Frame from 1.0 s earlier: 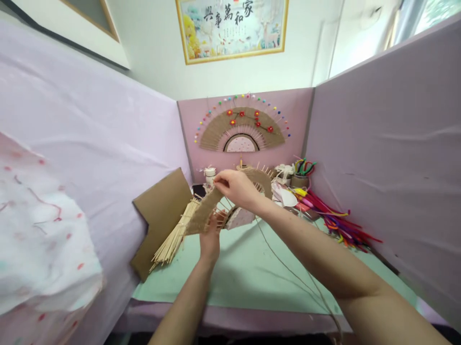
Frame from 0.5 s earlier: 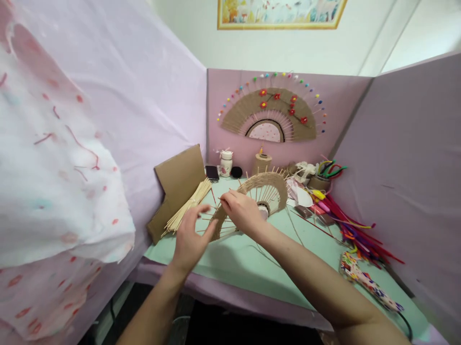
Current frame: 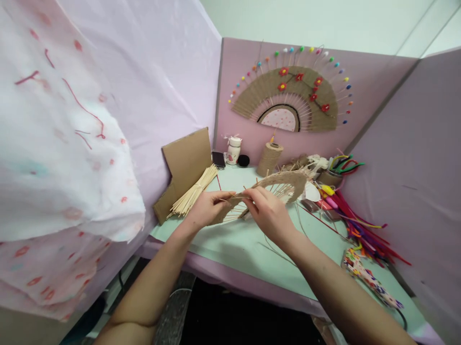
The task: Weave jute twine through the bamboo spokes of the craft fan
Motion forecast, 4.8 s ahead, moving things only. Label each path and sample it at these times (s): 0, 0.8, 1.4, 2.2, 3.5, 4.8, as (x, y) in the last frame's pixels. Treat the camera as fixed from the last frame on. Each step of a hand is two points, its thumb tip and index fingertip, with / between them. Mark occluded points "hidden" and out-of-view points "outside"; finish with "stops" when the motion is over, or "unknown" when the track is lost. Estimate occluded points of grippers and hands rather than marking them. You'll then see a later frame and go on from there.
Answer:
jute and bamboo craft fan without decorations: (256, 198) (257, 199) (256, 199) (256, 199) (263, 196) (268, 192)
strand of jute twine: (277, 251) (286, 249) (297, 248) (282, 250) (315, 254) (327, 255)
left hand: (229, 203)/(237, 196) (235, 196)/(238, 196) (234, 197)/(235, 197) (241, 196)/(245, 183) (246, 191)/(248, 193) (265, 175)/(265, 177)
right hand: (245, 198)/(242, 196) (260, 188)/(257, 191) (250, 177)/(248, 182) (255, 186)/(257, 189) (277, 171)/(273, 174) (295, 178)/(294, 180)

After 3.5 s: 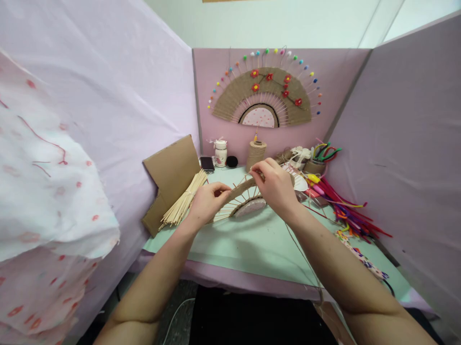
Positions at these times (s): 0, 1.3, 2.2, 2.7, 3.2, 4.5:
jute and bamboo craft fan without decorations: (245, 195) (251, 190) (251, 188) (251, 188) (252, 188) (256, 185)
strand of jute twine: (295, 241) (309, 241) (300, 237) (298, 234) (300, 233) (307, 230)
left hand: (229, 192)/(232, 194) (245, 174)/(246, 176) (244, 174)/(244, 176) (257, 169)/(255, 170) (267, 166)/(264, 165) (265, 164)/(264, 166)
right hand: (254, 169)/(251, 173) (273, 173)/(272, 175) (276, 166)/(275, 168) (273, 166)/(272, 169) (276, 167)/(274, 170) (289, 161)/(288, 161)

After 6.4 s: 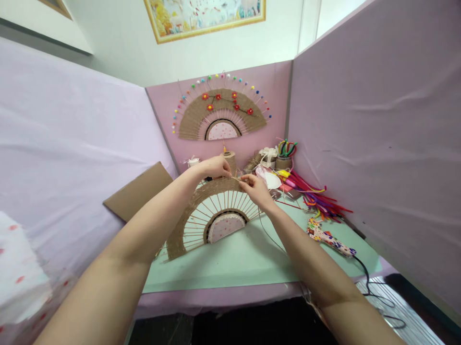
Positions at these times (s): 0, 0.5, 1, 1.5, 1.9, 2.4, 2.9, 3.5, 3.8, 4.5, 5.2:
strand of jute twine: (269, 236) (281, 237) (289, 236) (283, 236) (290, 235) (294, 234) (294, 238) (296, 242) stops
left hand: (230, 176)/(229, 178) (238, 179)/(237, 179) (240, 180)/(239, 181) (244, 180)/(244, 175) (248, 182)/(247, 181) (248, 182)/(247, 182) (249, 182)/(249, 181) (260, 188)/(259, 180) (260, 186)/(261, 186) (276, 173)/(261, 182) (258, 182)/(260, 184)
right hand: (240, 181)/(239, 180) (251, 179)/(250, 176) (253, 169)/(251, 172) (255, 185)/(255, 188) (262, 184)/(262, 186) (264, 174)/(264, 176) (266, 190)/(266, 192) (265, 189)/(266, 192) (269, 190)/(269, 193) (271, 190)/(271, 192) (275, 186)/(273, 187)

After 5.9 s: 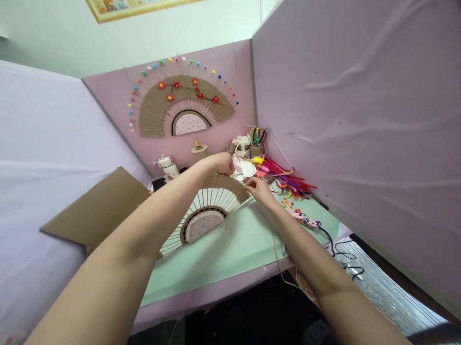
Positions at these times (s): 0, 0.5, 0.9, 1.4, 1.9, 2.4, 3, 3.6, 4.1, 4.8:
jute and bamboo craft fan without decorations: (200, 203) (200, 203) (199, 205) (197, 208) (196, 207) (188, 204) (182, 205) (183, 205) stops
strand of jute twine: (273, 233) (272, 233) (271, 231) (270, 232) (269, 233) (269, 231) (267, 231) (248, 216) stops
left hand: (227, 174)/(231, 175) (225, 174)/(227, 175) (225, 175)/(227, 175) (225, 175)/(227, 177) (221, 174)/(223, 175) (208, 167)/(210, 168) (203, 167)/(203, 169) stops
right hand: (246, 187)/(246, 188) (247, 187)/(250, 189) (252, 183)/(254, 184) (254, 183)/(255, 186) (253, 187)/(254, 188) (255, 186)/(254, 190) (253, 186)/(256, 190) (248, 188)/(251, 188) (247, 189)/(247, 193) (249, 190)/(252, 191)

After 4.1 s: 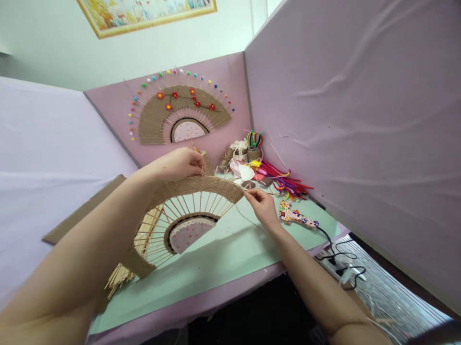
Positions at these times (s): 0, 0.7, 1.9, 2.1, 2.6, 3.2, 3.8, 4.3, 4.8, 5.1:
jute and bamboo craft fan without decorations: (185, 209) (186, 211) (186, 216) (185, 215) (190, 214) (194, 213) (201, 205) (181, 191) (176, 194) (173, 191)
strand of jute twine: (248, 218) (249, 220) (264, 229) (261, 226) (261, 228) (242, 211) (237, 208) (227, 204) (238, 224) (234, 228)
left hand: (203, 173)/(202, 175) (204, 174)/(204, 177) (203, 178)/(201, 181) (203, 176)/(202, 180) (208, 174)/(207, 178) (208, 168)/(208, 155) (208, 236)/(205, 233) (199, 208)/(201, 200) (196, 211)/(198, 202) (199, 212)/(202, 203)
right hand: (246, 192)/(245, 196) (247, 193)/(250, 194) (256, 192)/(253, 192) (249, 202)/(248, 205) (255, 197)/(250, 190) (250, 190)/(247, 189) (264, 194)/(261, 191) (242, 196)/(237, 193) (245, 203)/(247, 200) (234, 194)/(234, 180)

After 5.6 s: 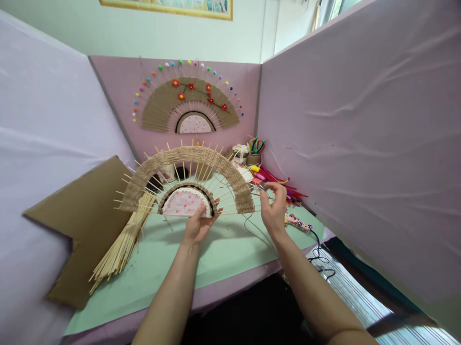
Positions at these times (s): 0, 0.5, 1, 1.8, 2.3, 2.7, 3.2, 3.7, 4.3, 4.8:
jute and bamboo craft fan without decorations: (185, 180) (184, 182) (186, 182) (189, 183) (189, 184) (199, 198) (201, 206) (205, 202) stops
strand of jute twine: (249, 218) (253, 224) (253, 218) (249, 220) (250, 221) (252, 223) (252, 226) (252, 221) (258, 228) (265, 230)
left hand: (206, 204)/(207, 195) (202, 203)/(203, 193) (200, 203)/(202, 193) (205, 206)/(209, 199) (205, 206)/(209, 199) (212, 208)/(213, 205) (224, 213)/(227, 215) (253, 210)/(258, 211) (252, 212)/(254, 211) (248, 211)/(253, 211)
right hand: (263, 191)/(265, 184) (250, 211)/(250, 211) (250, 212)/(248, 211) (250, 211)/(253, 222) (250, 212)/(254, 224) (253, 214)/(254, 228) (252, 213)/(253, 228) (251, 214)/(253, 228) (258, 232)/(258, 235) (265, 241)/(266, 250)

